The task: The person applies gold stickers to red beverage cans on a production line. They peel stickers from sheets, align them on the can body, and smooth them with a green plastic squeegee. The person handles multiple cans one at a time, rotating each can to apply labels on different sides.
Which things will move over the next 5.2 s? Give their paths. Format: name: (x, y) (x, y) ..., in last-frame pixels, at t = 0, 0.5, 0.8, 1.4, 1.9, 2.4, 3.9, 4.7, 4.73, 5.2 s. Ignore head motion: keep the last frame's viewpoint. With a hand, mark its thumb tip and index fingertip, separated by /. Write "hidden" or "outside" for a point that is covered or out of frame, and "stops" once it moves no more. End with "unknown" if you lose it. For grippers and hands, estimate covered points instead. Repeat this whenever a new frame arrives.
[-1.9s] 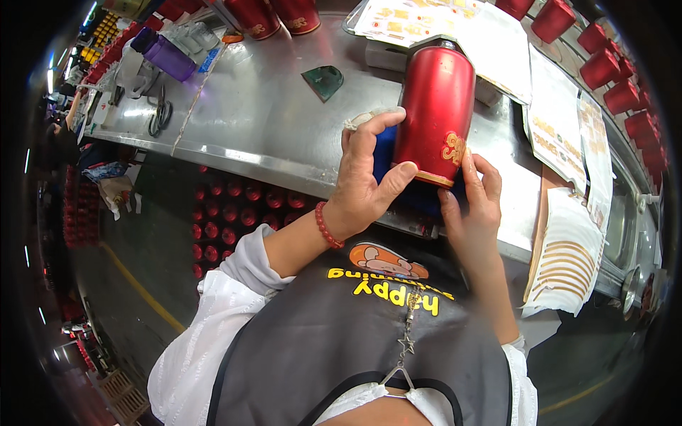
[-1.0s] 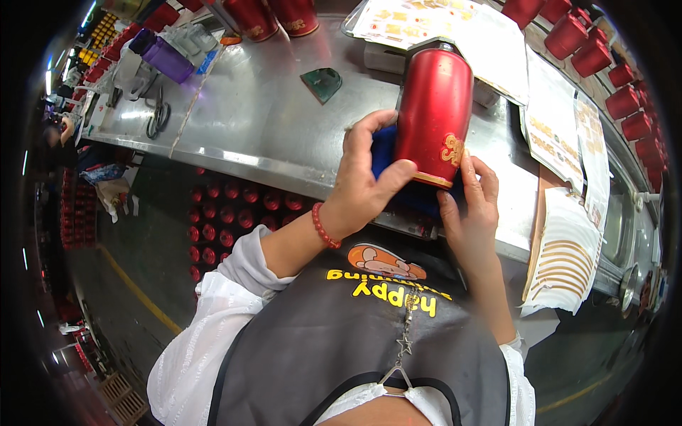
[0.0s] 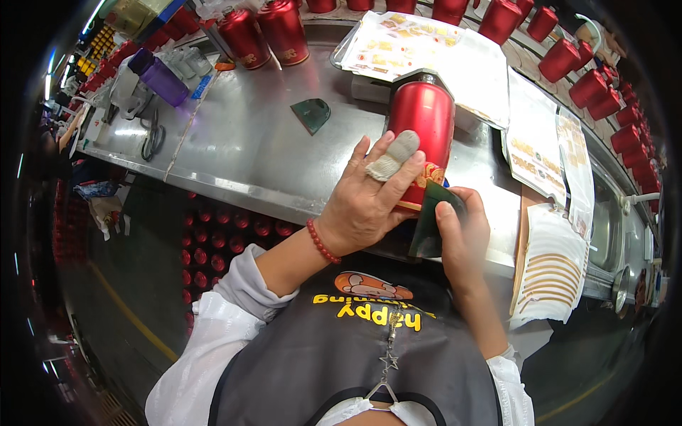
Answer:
red metallic bottle: (422, 136) (415, 145) (415, 145) (416, 144) (410, 149) (390, 157) (391, 155) (416, 148) stops
green plastic squeegee: (434, 218) (441, 220) (445, 173) (417, 228) hidden hidden hidden (478, 125) (471, 126) (468, 128)
gold lettering sticker: hidden hidden hidden hidden hidden hidden (569, 141) (440, 131) (433, 133) (433, 135)
left hand: (411, 209)/(416, 151) (396, 208)/(379, 143) (407, 213)/(385, 138) (404, 210)/(380, 137) (399, 215)/(374, 138) (384, 215)/(353, 147) (389, 216)/(357, 141) (408, 217)/(381, 133) (409, 218)/(382, 133) (432, 147)/(388, 87)
right hand: (441, 203)/(444, 195) (447, 205)/(451, 199) (444, 186)/(448, 173) (423, 209)/(418, 186) (574, 189)/(568, 171) (586, 186)/(592, 187) (566, 137)/(572, 146) (448, 117)/(457, 119) (435, 119)/(446, 120) (438, 117)/(447, 119)

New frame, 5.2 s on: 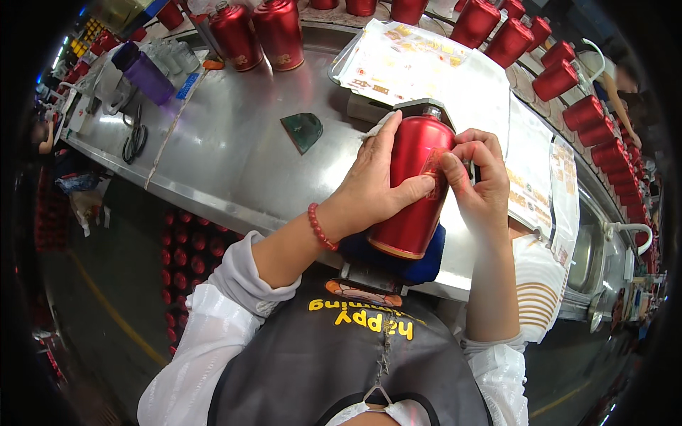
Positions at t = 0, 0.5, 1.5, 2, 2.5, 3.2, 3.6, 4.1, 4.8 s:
green plastic squeegee: (470, 171) (461, 174) (459, 171) (458, 176) (467, 166) (482, 149) (410, 223) (425, 194) (467, 207)
gold lettering sticker: (433, 173) (422, 177) (420, 182) (422, 176) (423, 174) stops
left hand: (430, 187)/(391, 113) (427, 163)/(398, 114) (424, 168)/(398, 119) (423, 172)/(395, 118) (412, 168)/(396, 118) (421, 184)/(390, 118) (394, 229)/(378, 134) (400, 251)/(391, 166) (393, 254)/(424, 203)
right hand: (441, 157)/(450, 158) (430, 170)/(462, 129) (432, 164)/(453, 134) (425, 171)/(454, 133) (442, 175)/(451, 141) (460, 155)/(470, 126) (426, 222)/(423, 208) (431, 216)/(432, 199) (464, 203)/(468, 200)

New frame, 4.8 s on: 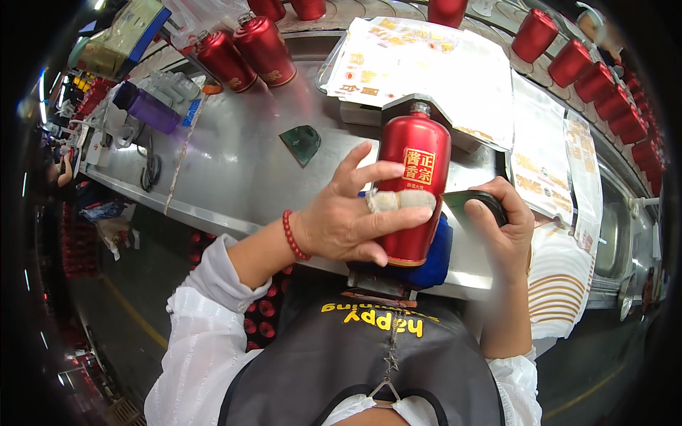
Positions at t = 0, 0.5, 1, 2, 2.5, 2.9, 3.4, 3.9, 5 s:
green plastic squeegee: (471, 206) (477, 198) (474, 184) (471, 185) (461, 199) (426, 197) stops
left hand: (390, 263)/(422, 207) (407, 142)/(433, 140) (412, 144)/(439, 143) (409, 152)/(427, 148) (387, 164)/(408, 162) (385, 166)/(407, 168) (387, 164)/(406, 166) stops
right hand: (466, 201)/(471, 197) (479, 184)/(481, 182) (473, 169)/(474, 168) (472, 163)/(472, 162) (450, 203)/(458, 182) (431, 216)/(428, 197) stops

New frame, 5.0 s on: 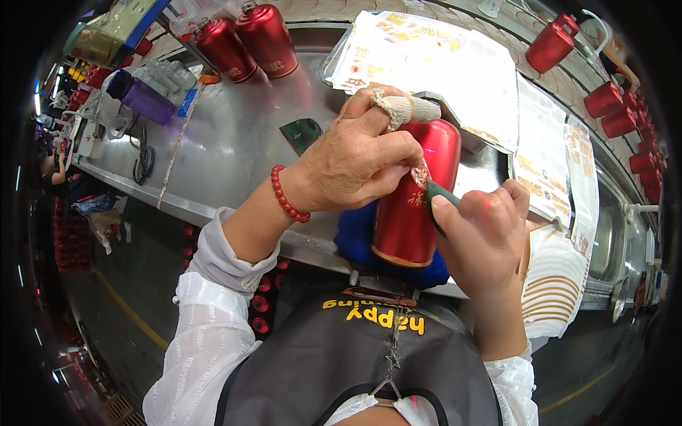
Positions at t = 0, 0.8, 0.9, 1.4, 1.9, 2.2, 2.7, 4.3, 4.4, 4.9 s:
green plastic squeegee: (437, 197) (445, 201) (445, 201) (447, 200) (448, 200) (444, 200) (438, 198) (477, 184) (477, 182) (479, 173)
left hand: (395, 165)/(414, 163) (397, 183)/(430, 181) (399, 182)/(424, 183) (399, 181)/(421, 184) (399, 181)/(420, 183) (402, 179)/(422, 181) (394, 183)/(422, 176) (429, 155)/(440, 141) (412, 170)/(422, 157) (416, 217)/(429, 171)
right hand: (443, 220)/(439, 200) (452, 224)/(457, 200) (453, 226)/(458, 200) (451, 232)/(459, 202) (452, 231)/(460, 203) (449, 228)/(455, 203) (443, 217)/(443, 198) (442, 172)/(452, 164) (447, 168)/(454, 165) (478, 164)/(488, 142)

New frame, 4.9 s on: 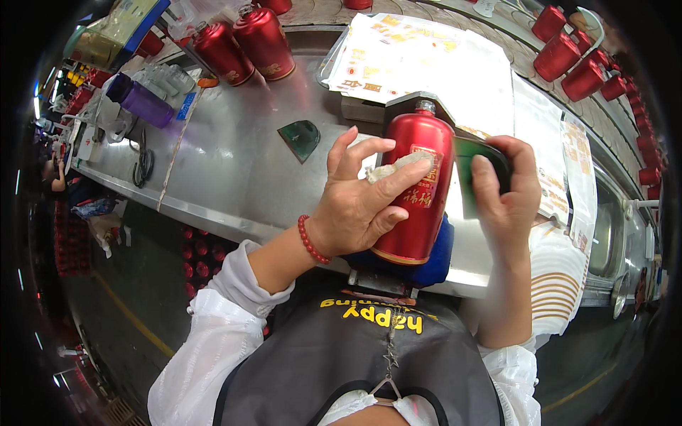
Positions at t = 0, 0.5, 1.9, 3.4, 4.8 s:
red metallic bottle: (413, 190) (416, 186) (411, 183) (188, 96) (187, 95)
green plastic squeegee: (474, 170) (476, 199) (428, 257) hidden (448, 177)
left hand: (413, 215)/(424, 169) (404, 256)/(428, 215) (397, 254)/(384, 184) (170, 65)/(164, 73) (393, 137)/(406, 136)
right hand: (473, 161)/(482, 140) (474, 191)/(480, 181) (433, 236)/(431, 230) (527, 100)/(510, 81) (448, 142)/(427, 143)

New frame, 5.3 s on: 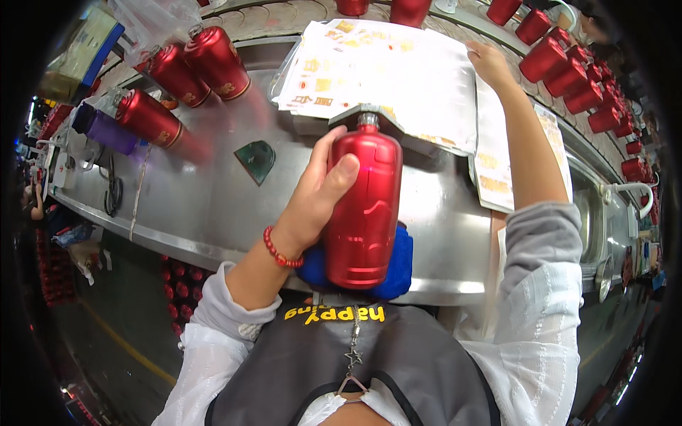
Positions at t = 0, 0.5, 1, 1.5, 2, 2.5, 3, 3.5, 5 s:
green plastic squeegee: hidden hidden hidden (577, 107) (596, 331) (559, 341) hidden hidden hidden
red metallic bottle: (362, 208) (362, 218) (362, 214) (149, 164) (149, 160) (155, 159) stops
white translucent cover sheet: (442, 85) (440, 88) (427, 78) (491, 72) (610, 258) hidden hidden hidden hidden
red metallic bottle: hidden hidden hidden hidden hidden hidden outside outside (140, 228)
left hand: (350, 157)/(349, 136) (346, 164)/(352, 139) (349, 160)/(372, 153) (133, 158)/(106, 152) (147, 144)/(113, 155) (134, 103)/(110, 87) outside outside (299, 237)/(323, 82)
right hand: (467, 50)/(461, 42) (446, 41)/(444, 38) (471, 75)/(472, 71) (580, 63)/(575, 54) (610, 326)/(612, 318) (580, 328)/(579, 328) (611, 198)/(612, 185) (494, 11)/outside (411, 12)/(376, 36)

